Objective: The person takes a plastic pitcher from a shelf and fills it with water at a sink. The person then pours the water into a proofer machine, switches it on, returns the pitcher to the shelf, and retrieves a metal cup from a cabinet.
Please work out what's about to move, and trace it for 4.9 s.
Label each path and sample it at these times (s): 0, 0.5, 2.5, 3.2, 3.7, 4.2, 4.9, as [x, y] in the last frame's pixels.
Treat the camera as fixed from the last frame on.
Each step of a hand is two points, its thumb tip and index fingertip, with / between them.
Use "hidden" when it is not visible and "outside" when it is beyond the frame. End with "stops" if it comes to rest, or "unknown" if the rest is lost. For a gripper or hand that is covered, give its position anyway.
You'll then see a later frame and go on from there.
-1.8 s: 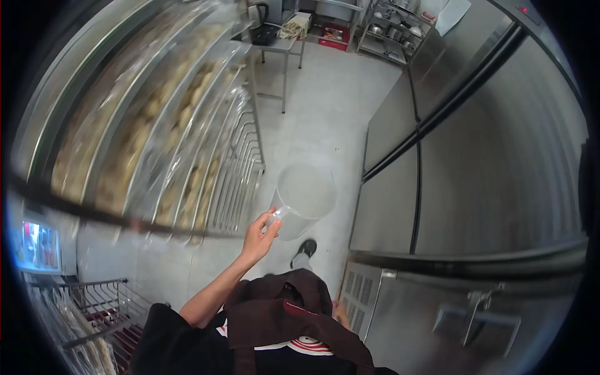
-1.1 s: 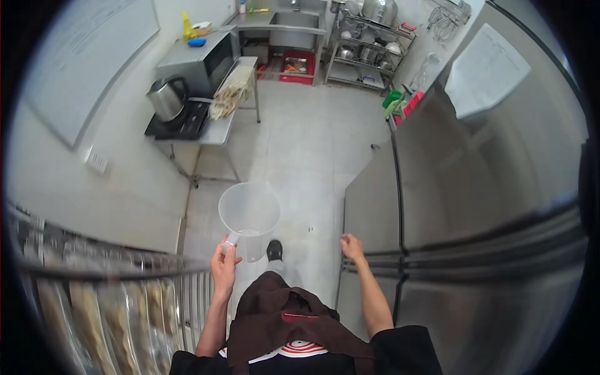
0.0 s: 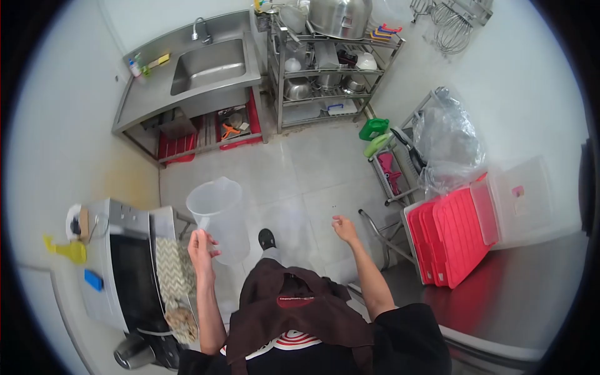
clear plastic pitcher: [217, 216] [196, 41] hidden hidden hidden hidden hidden
left hand: [201, 229]/[210, 235] [223, 43]/[215, 45] unknown

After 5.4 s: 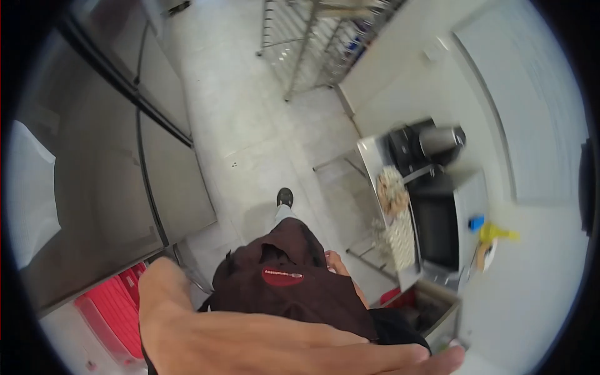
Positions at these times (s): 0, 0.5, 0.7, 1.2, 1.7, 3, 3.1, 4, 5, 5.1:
left hand: outside outside outside [187, 39]/[184, 43] [179, 9]/[180, 9] outside outside outside outside outside
right hand: [324, 254]/[324, 253] [304, 91]/[305, 90] [280, 77]/[282, 78] [258, 33]/[260, 36] outside outside outside outside outside outside

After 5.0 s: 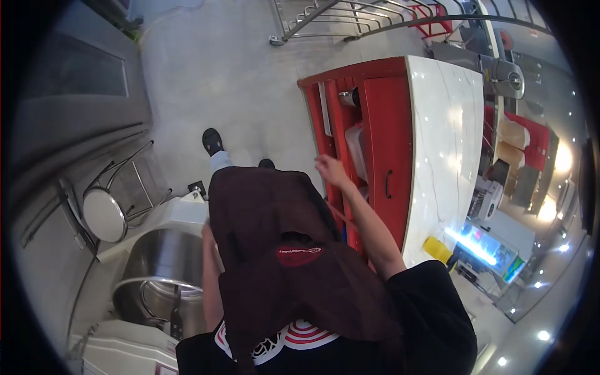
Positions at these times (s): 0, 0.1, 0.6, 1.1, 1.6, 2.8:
stainless steel cup: [348, 97] [348, 97] [348, 97] [352, 98] [343, 100] [336, 102]
left hand: [212, 219]/[213, 218] [192, 199]/[194, 200] [200, 168]/[200, 173] [242, 184]/[233, 183] [242, 179]/[234, 179] [240, 185]/[232, 184]
right hand: [318, 165]/[318, 159] [309, 170]/[310, 165] [319, 126]/[320, 125] [344, 89]/[340, 91] [334, 101]/[329, 103] [330, 107]/[325, 110]

